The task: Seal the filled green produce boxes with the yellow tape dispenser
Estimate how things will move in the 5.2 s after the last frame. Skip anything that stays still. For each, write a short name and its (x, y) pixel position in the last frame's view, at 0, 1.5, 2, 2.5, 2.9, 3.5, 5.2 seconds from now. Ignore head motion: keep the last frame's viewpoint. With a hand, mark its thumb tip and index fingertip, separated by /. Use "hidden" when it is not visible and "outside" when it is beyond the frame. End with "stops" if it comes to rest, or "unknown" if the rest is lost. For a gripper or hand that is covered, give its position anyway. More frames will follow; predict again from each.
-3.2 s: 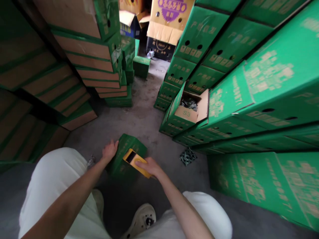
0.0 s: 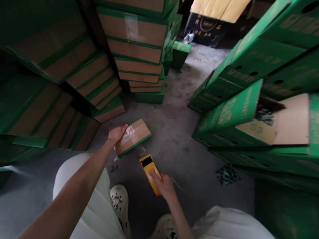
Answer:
yellow tape dispenser: (151, 174) (155, 147) (171, 163) stops
green produce box: (132, 137) (141, 129) outside hidden hidden hidden hidden
green produce box: (259, 123) (259, 123) (266, 124) (273, 125) (269, 128) (154, 185) (154, 179)
left hand: (128, 125)/(124, 129) (144, 159)/(141, 139) outside (140, 151)/(149, 142) (168, 194)/(177, 191) (149, 132)/(151, 128) unknown
right hand: (151, 170)/(152, 181) (119, 143)/(119, 137) (22, 142)/(41, 128) (253, 129)/(267, 124) (248, 127)/(246, 125) (165, 176)/(163, 178) (170, 200)/(166, 187)

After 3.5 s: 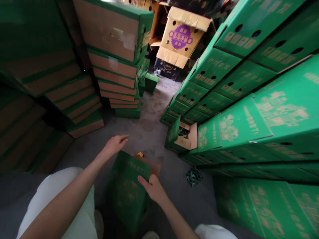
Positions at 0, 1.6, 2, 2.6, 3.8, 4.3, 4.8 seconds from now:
yellow tape dispenser: (140, 155) (140, 155) (140, 155) (140, 155) (140, 155) (143, 157) (143, 165)
green produce box: (131, 189) (132, 187) (133, 188) (133, 186) (135, 187) stops
right hand: (139, 175)/(139, 179) (146, 203)/(142, 191) (134, 212)/(141, 195) (138, 190)/(145, 183) (128, 199)/(132, 177) (139, 163)/(145, 165) (146, 162)/(148, 170)

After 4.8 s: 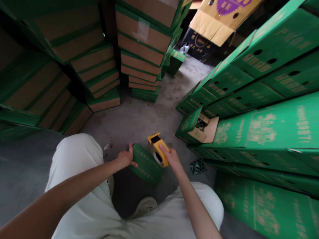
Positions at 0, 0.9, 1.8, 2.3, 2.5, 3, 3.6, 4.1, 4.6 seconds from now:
yellow tape dispenser: (159, 149) (149, 169) (153, 174) (152, 174) (152, 174) (160, 179) (172, 191) (182, 199) hidden
left hand: (137, 166)/(131, 143) (140, 157)/(142, 158) (119, 139)/(119, 141) (128, 145)/(128, 146) (130, 146)/(128, 144) (139, 146)/(135, 150) (151, 173)/(157, 164) (152, 179)/(158, 167) (145, 188)/(159, 171)
right hand: (159, 146)/(159, 154) (150, 169)/(148, 168) (154, 174)/(158, 179) (151, 172)/(157, 177) (151, 172)/(157, 178) (157, 178)/(160, 182) (166, 186)/(170, 190) (179, 196)/(183, 201) unknown

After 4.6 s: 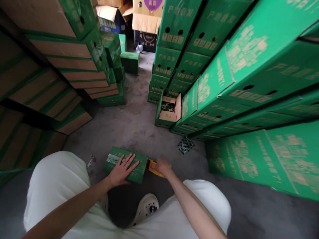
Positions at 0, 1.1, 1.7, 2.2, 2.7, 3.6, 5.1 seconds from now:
yellow tape dispenser: hidden (142, 160) (138, 162) (150, 174) (152, 174) (150, 172) (139, 163)
green produce box: (126, 165) (129, 163) (129, 163) (129, 163) (131, 162) (128, 160) (118, 152)
left hand: (131, 184)/(138, 162) (126, 142)/(130, 149) (123, 145)/(123, 146) (114, 141)/(115, 142) (124, 148)/(122, 146) (125, 147)/(124, 154) (116, 153)/(112, 138)

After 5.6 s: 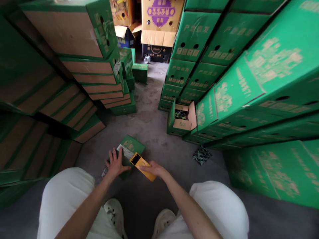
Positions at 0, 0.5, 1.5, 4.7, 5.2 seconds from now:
yellow tape dispenser: (151, 175) (147, 173) (126, 153) (134, 158) (134, 158)
green produce box: (128, 155) (124, 152) (108, 140) hidden hidden
left hand: (129, 165)/(121, 149) (128, 166)/(123, 150) (114, 140)/(108, 131) unknown

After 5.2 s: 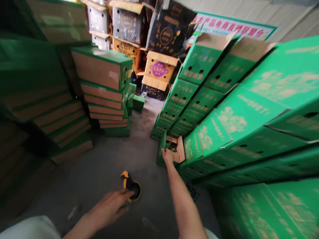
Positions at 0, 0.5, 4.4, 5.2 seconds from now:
yellow tape dispenser: (131, 187) (131, 187) hidden (143, 167)
green produce box: (170, 149) (151, 188) (137, 205) (133, 199)
left hand: (126, 206)/(136, 192) (124, 174)/(127, 171) (124, 195)/(121, 183) (124, 193)/(120, 180)
right hand: (164, 149)/(165, 150) (167, 218)/(164, 213) unknown

